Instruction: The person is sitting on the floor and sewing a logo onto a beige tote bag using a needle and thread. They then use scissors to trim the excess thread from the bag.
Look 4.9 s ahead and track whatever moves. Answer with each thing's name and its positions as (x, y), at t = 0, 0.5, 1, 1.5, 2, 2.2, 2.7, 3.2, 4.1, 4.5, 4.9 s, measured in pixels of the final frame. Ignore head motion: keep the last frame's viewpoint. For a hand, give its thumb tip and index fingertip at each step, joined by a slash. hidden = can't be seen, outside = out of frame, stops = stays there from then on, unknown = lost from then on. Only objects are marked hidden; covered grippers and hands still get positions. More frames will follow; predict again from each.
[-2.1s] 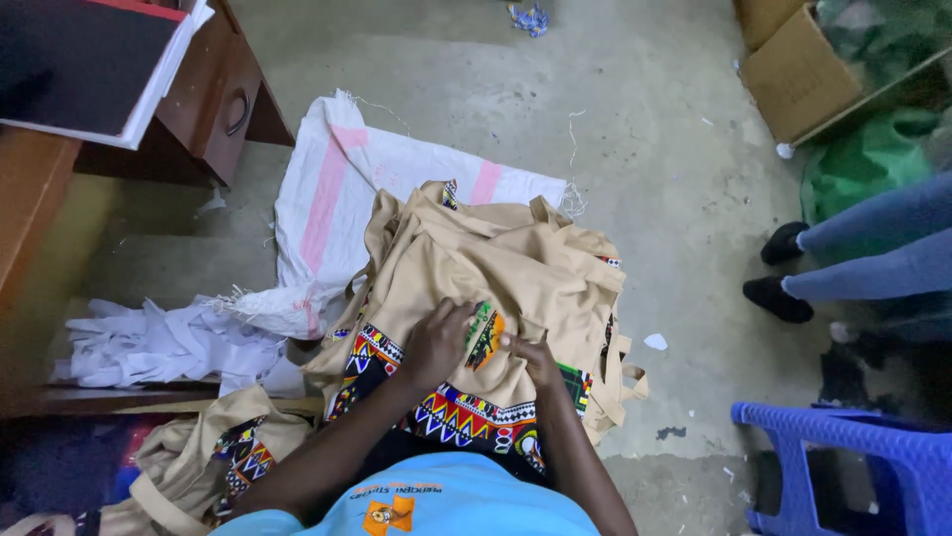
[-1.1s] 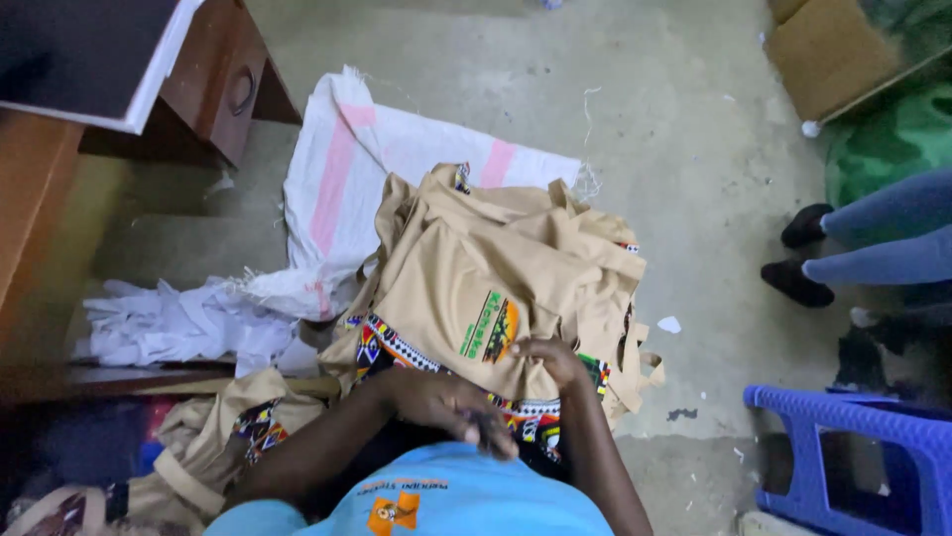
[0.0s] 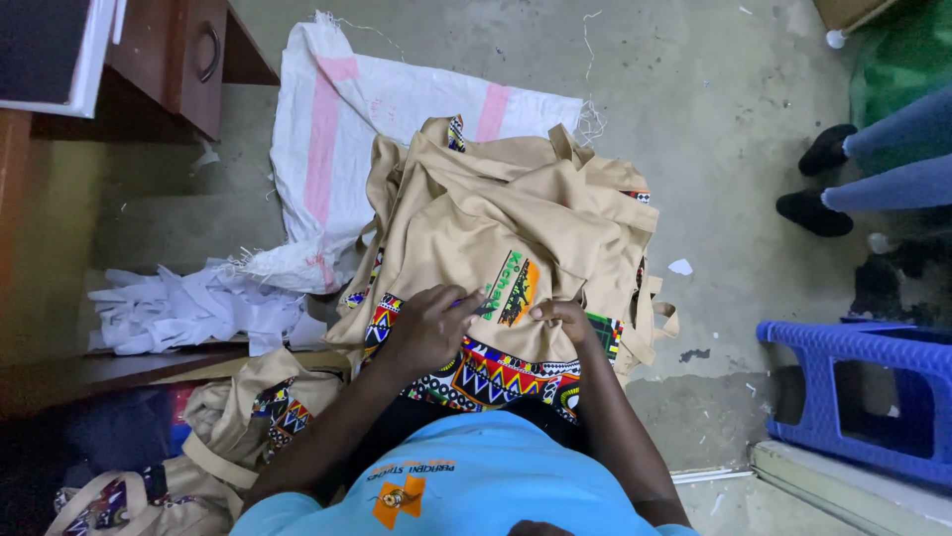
left hand: (474, 317)/(484, 297) (483, 316)/(495, 301) (471, 313)/(483, 299) (477, 321)/(483, 304) (474, 317)/(484, 301) (476, 314)/(487, 301) (474, 314)/(481, 294) (479, 311)/(487, 294) (478, 302)/(484, 292) stops
right hand: (548, 309)/(544, 308) (543, 311)/(537, 309) (546, 311)/(534, 305) (552, 309)/(537, 305) (547, 311)/(531, 307) (545, 310)/(529, 305) (541, 315)/(529, 303) (532, 313)/(547, 313) (538, 312)/(532, 303) (533, 318)/(530, 292) (529, 316)/(524, 289)

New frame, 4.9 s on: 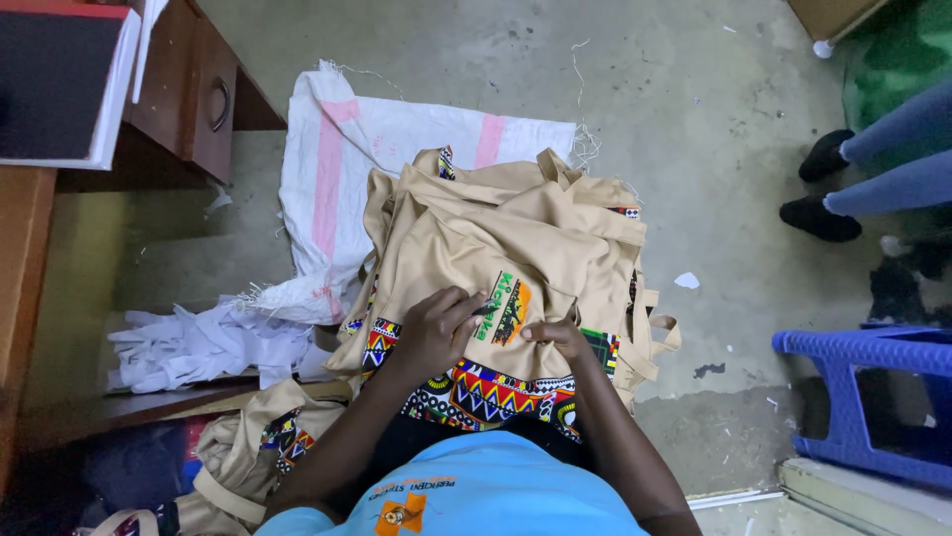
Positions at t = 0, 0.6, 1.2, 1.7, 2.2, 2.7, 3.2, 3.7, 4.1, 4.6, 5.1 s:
purple thread snips: (479, 311) (480, 305) (480, 301) (479, 302) (478, 298) (481, 297) (478, 301) (484, 289) (472, 295) (471, 305) (458, 341)
left hand: (479, 314)/(486, 298) (472, 310)/(486, 295) (481, 309)/(485, 289) (480, 307)/(484, 290) (477, 301)/(486, 293) (477, 303)/(484, 289) (480, 305)/(484, 289) (482, 298)/(489, 286) (475, 296)/(478, 279) (481, 305)/(484, 283) (463, 345)/(464, 327)
right hand: (534, 334)/(528, 307) (535, 333)/(530, 306) (532, 338)/(528, 310) (533, 338)/(528, 315) (522, 338)/(514, 304) (520, 338)/(515, 304) (516, 341)/(508, 300) (534, 336)/(528, 307) (532, 334)/(524, 310) (542, 323)/(528, 310) (554, 316)/(536, 310)

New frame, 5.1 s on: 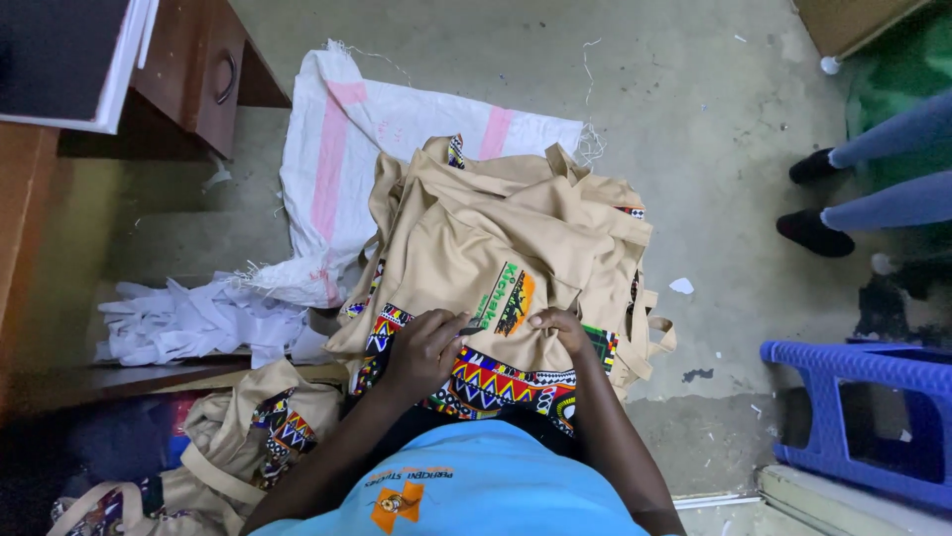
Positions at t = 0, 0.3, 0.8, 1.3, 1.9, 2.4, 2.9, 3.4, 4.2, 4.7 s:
purple thread snips: (464, 332) (469, 332) (463, 323) (467, 326) (469, 321) (462, 315) (506, 340) (491, 357) (477, 293) outside
left hand: (468, 336)/(471, 318) (470, 335)/(474, 320) (464, 326)/(468, 310) (466, 329)/(472, 316) (469, 325)/(477, 311) (467, 319)/(474, 298) (514, 354)/(542, 337) (505, 364)/(533, 353) (466, 295)/(488, 257) outside
right hand: (555, 313)/(536, 306) (560, 310)/(544, 308) (560, 315)/(543, 312) (559, 317)/(540, 314) (559, 313)/(542, 310) (562, 308)/(544, 307) (554, 299)/(538, 300) (555, 299)/(538, 302) (567, 343)/(551, 319) unknown

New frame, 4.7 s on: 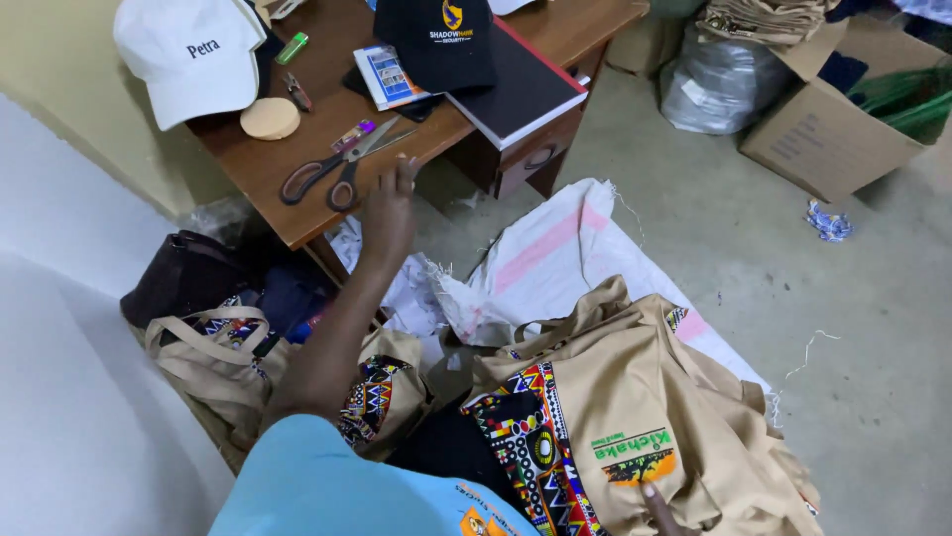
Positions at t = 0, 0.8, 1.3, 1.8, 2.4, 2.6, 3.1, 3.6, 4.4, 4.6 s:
beige tote bag with patterned trim and logo: (607, 461) (602, 439) (651, 451) (634, 450) stops
purple lighter: (353, 137) (367, 115) (603, 420) (610, 435) (617, 436) (618, 437) (617, 438) (606, 437) (608, 430) (615, 434)
left hand: (406, 187)/(402, 158) (366, 144)/(363, 143) (607, 428)/(608, 431) (631, 411)/(610, 444) (637, 412)/(618, 441) (636, 413)/(618, 442) (632, 419)/(606, 439) (619, 421)/(589, 440) (619, 413)/(599, 431) (626, 418)/(600, 436)

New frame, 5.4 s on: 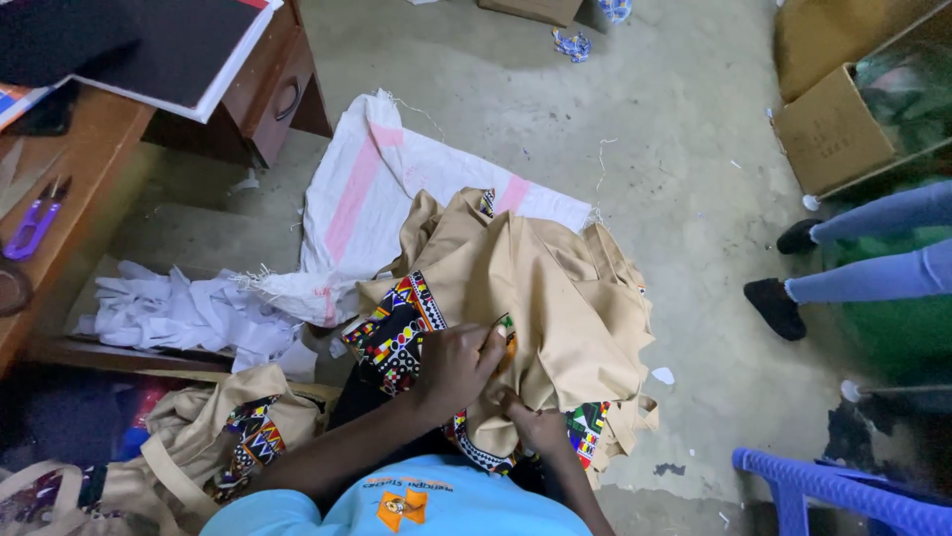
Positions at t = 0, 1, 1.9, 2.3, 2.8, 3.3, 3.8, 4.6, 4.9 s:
beige tote bag with patterned trim and logo: (503, 337) (492, 335) (466, 350) (453, 340) (476, 315) (491, 320) (483, 281) (490, 311) (486, 311)
purple lighter: (501, 335) outside hidden hidden hidden hidden hidden hidden hidden
left hand: (499, 331)/(484, 355) outside (432, 335)/(456, 309) (429, 309)/(450, 269) (450, 351)/(432, 341) (467, 307)/(475, 286) (526, 345)/(532, 324) (478, 300)/(480, 260) (451, 298)/(454, 291)
right hand: (504, 392)/(510, 365) (585, 352)/(562, 323) (506, 336)/(507, 310) (478, 326)/(483, 302) (570, 284)/(566, 287) (517, 328)/(524, 321) (585, 276)/(576, 270) (513, 325)/(526, 314) (552, 353)/(581, 351)

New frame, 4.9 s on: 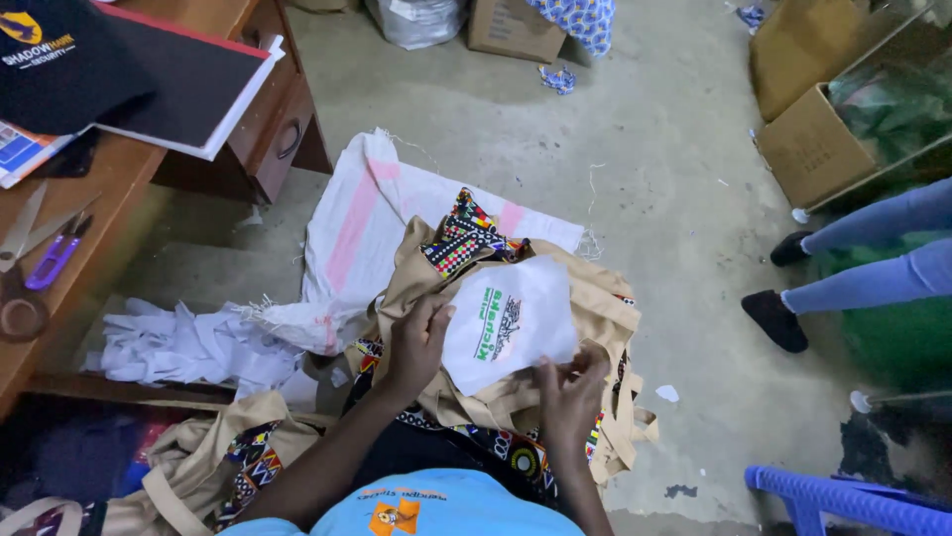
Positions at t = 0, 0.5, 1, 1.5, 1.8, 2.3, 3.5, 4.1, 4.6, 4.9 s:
beige tote bag with patterned trim and logo: (483, 325) (474, 332) (485, 330) (482, 331) (487, 341) (457, 321) (415, 376) (408, 361) (401, 367) (396, 372)
large dark-handled scissors: (10, 256) (10, 256) (10, 256) (10, 256) outside (40, 273) (342, 287) (340, 435) (348, 459) (364, 448)
left hand: (450, 313)/(453, 307) (494, 336)/(497, 324) (319, 283)/(320, 268) outside outside (87, 355)/(82, 327) (349, 304)/(330, 291) (350, 450)/(376, 413) (335, 515)/(328, 512) (351, 499)/(343, 503)
right hand: (548, 361)/(576, 359) (456, 373)/(483, 378) (504, 350)/(507, 367) (464, 356)/(488, 384) (541, 353)/(543, 330) (462, 339)/(466, 359) (446, 416)/(444, 377) (435, 329)/(448, 360) (436, 348)/(447, 372) (428, 361)/(433, 379)

